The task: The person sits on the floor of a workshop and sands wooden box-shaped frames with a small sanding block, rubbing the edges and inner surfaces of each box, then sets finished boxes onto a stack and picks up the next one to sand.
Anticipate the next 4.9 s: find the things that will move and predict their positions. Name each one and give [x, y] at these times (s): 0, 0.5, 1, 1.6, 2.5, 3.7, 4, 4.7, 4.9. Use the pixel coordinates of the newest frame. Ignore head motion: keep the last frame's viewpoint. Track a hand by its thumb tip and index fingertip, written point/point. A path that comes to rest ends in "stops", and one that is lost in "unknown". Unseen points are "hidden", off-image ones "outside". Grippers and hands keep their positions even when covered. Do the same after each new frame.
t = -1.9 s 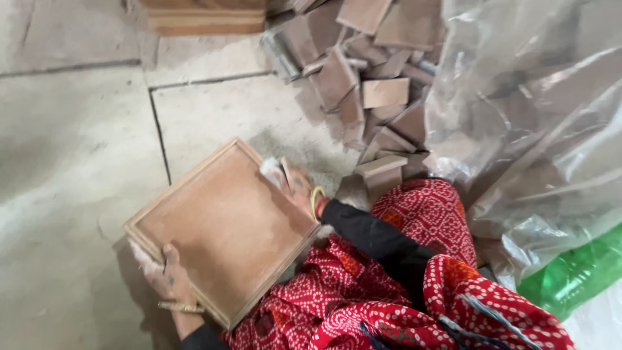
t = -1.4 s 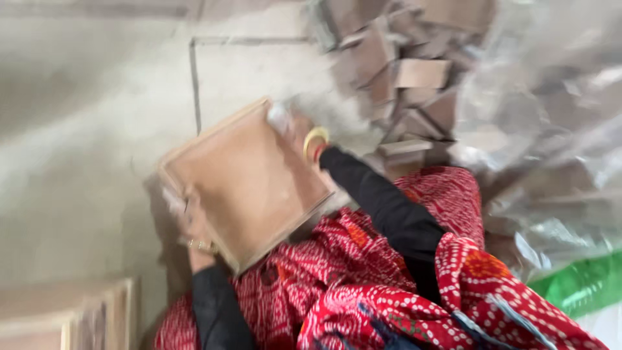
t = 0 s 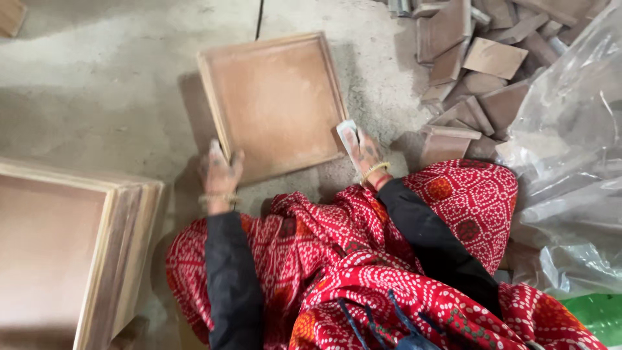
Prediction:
square wooden box: [274, 105] [263, 125] [260, 130] [266, 136] [279, 132] [279, 119] stops
small sanding block: [347, 136] [330, 108] [324, 94] [309, 43] [320, 57] [346, 121] [363, 157] [357, 136] [344, 104]
left hand: [242, 143]/[214, 135] [224, 113]/[206, 119] [219, 119]/[201, 127] [221, 122]/[200, 130] [227, 126]/[207, 124] [228, 109]/[205, 107] stops
right hand: [344, 128]/[350, 132] [330, 107]/[330, 101] [324, 90]/[327, 84] [308, 34]/[316, 39] [318, 54]/[315, 36] [345, 115]/[344, 119] [361, 150]/[366, 150] [354, 126]/[361, 130] [342, 98]/[354, 104]

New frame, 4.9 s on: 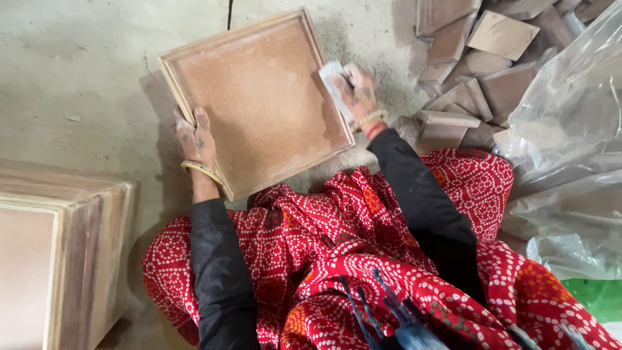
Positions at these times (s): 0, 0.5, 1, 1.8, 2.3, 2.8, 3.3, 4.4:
square wooden box: [258, 102] [260, 105] [259, 102] [254, 78] [265, 106] [265, 106] [264, 107] [272, 113]
small sanding block: [333, 84] [312, 36] [357, 147] [358, 135] [362, 140] [340, 92] [325, 67] [348, 119]
left hand: [201, 94]/[171, 87] [201, 93]/[172, 84] [196, 81]/[151, 74] [188, 94]/[169, 88] [240, 136]/[200, 115] [210, 98]/[184, 99] [208, 103]/[186, 104] [217, 90]/[188, 84]
right hand: [331, 77]/[344, 84] [300, 15]/[315, 24] [352, 133]/[358, 139] [358, 122]/[359, 123] [356, 127]/[364, 134] [339, 78]/[340, 80] [327, 68]/[326, 50] [348, 104]/[349, 103]

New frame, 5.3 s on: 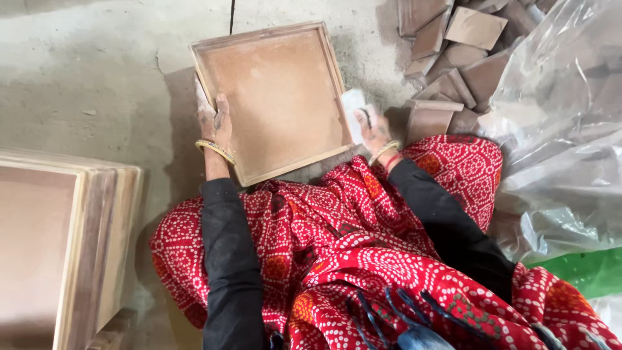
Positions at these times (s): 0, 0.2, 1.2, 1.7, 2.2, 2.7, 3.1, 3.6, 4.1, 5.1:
square wooden box: [272, 102] [266, 107] [271, 101] [270, 101] [280, 106] [286, 109] [282, 113] [279, 112] [236, 71] [226, 68]
small sanding block: [353, 111] [350, 112] [324, 42] [322, 43] [358, 119] [325, 51] [347, 121] [322, 51] [377, 112] [328, 128]
left hand: [223, 68]/[185, 45] [218, 78]/[178, 58] [241, 84]/[189, 58] [242, 83]/[190, 58] [250, 82]/[198, 63] [248, 89]/[205, 62] [238, 83]/[196, 66] [231, 76]/[193, 61] [214, 99]/[145, 71] [214, 100]/[154, 60]
right hand: [352, 104]/[355, 104] [352, 115]/[358, 107] [323, 48]/[324, 37] [320, 65]/[312, 39] [358, 129]/[351, 109] [326, 71]/[321, 49] [346, 135]/[338, 121] [326, 77]/[323, 66] [370, 112]/[371, 108] [323, 127]/[328, 126]

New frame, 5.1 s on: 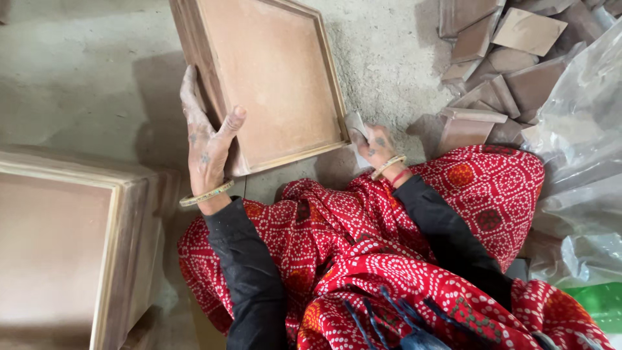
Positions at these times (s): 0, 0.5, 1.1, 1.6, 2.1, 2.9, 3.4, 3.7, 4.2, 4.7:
square wooden box: [262, 78] [264, 72] [260, 72] [259, 80] [258, 51] [260, 72] [265, 62] [269, 68] [266, 68] [270, 72]
small sanding block: [356, 131] [325, 29] [335, 58] [359, 132] [357, 133] [344, 108] [331, 61] [344, 101] [328, 34] [336, 111]
left hand: [248, 109]/[189, 65] [259, 117]/[206, 66] [253, 122]/[202, 69] [233, 103]/[187, 80] [248, 121]/[221, 93] [248, 107]/[201, 81] [262, 110]/[203, 76] [263, 109]/[205, 76] [266, 117]/[206, 81] [276, 112]/[213, 75]
right hand: [352, 130]/[356, 129] [323, 41]/[328, 10] [334, 65]/[326, 35] [349, 126]/[349, 116] [352, 125]/[350, 130] [345, 113]/[346, 92] [336, 69]/[324, 38] [345, 109]/[335, 97] [328, 32]/[339, 10] [335, 93]/[334, 73]

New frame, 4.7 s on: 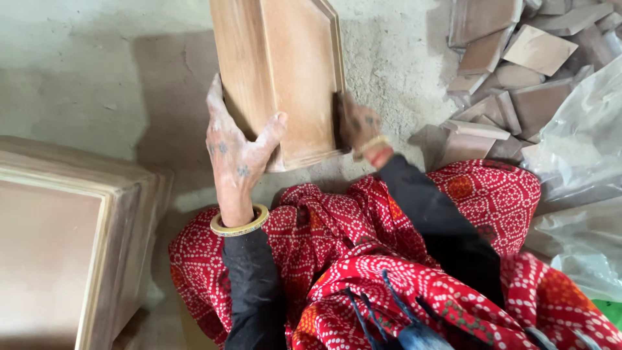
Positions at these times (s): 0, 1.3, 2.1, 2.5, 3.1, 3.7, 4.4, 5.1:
square wooden box: [280, 76] [270, 86] [252, 7] [255, 45] [286, 56] [277, 79] [282, 66] [275, 64]
small sanding block: [339, 115] [324, 44] [358, 122] [344, 131] [331, 137] [327, 100] [313, 116] [304, 128]
left hand: [284, 119]/[219, 75] [241, 114]/[195, 77] [266, 118]/[214, 70] [224, 113]/[192, 94] [227, 139]/[207, 105] [235, 128]/[237, 106] [229, 129]/[232, 113] [206, 121]/[209, 107]
right hand: [339, 96]/[340, 75] [319, 56]/[318, 32] [356, 105]/[358, 93] [343, 117]/[349, 106] [329, 135]/[329, 120] [326, 108]/[326, 81] [308, 120]/[315, 92] [303, 144]/[303, 129]

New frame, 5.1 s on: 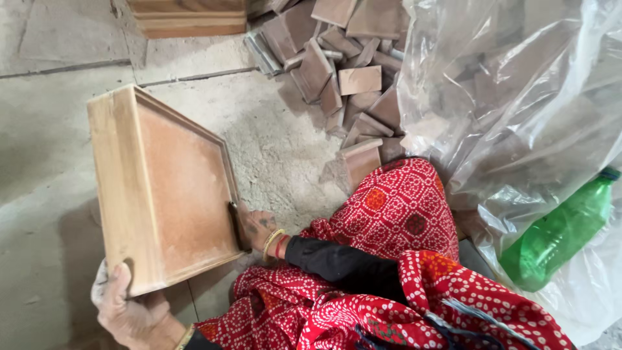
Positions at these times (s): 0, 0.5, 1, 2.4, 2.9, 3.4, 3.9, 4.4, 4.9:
square wooden box: [165, 190] [168, 189] [166, 189] [160, 201] [138, 197] [161, 200] [158, 177] [154, 186] [165, 200]
small sanding block: [237, 219] [218, 161] [233, 205] [228, 217] [287, 201] [247, 211] [213, 144] [277, 203] [278, 210]
left hand: [119, 269]/[120, 255] [125, 267]/[127, 247] [124, 266]/[128, 252] [137, 152]/[51, 129] [166, 234]/[35, 257] [196, 241]/[117, 228] [197, 229]/[155, 216] [159, 203]/[89, 211] [227, 237]/[200, 220]
right hand: [243, 233]/[237, 220] [227, 170]/[224, 154] [236, 221]/[231, 200] [225, 211]/[222, 197] [277, 187]/[279, 183] [242, 212]/[251, 210] [206, 149]/[207, 141] [263, 195]/[270, 191] [268, 209]/[272, 205]

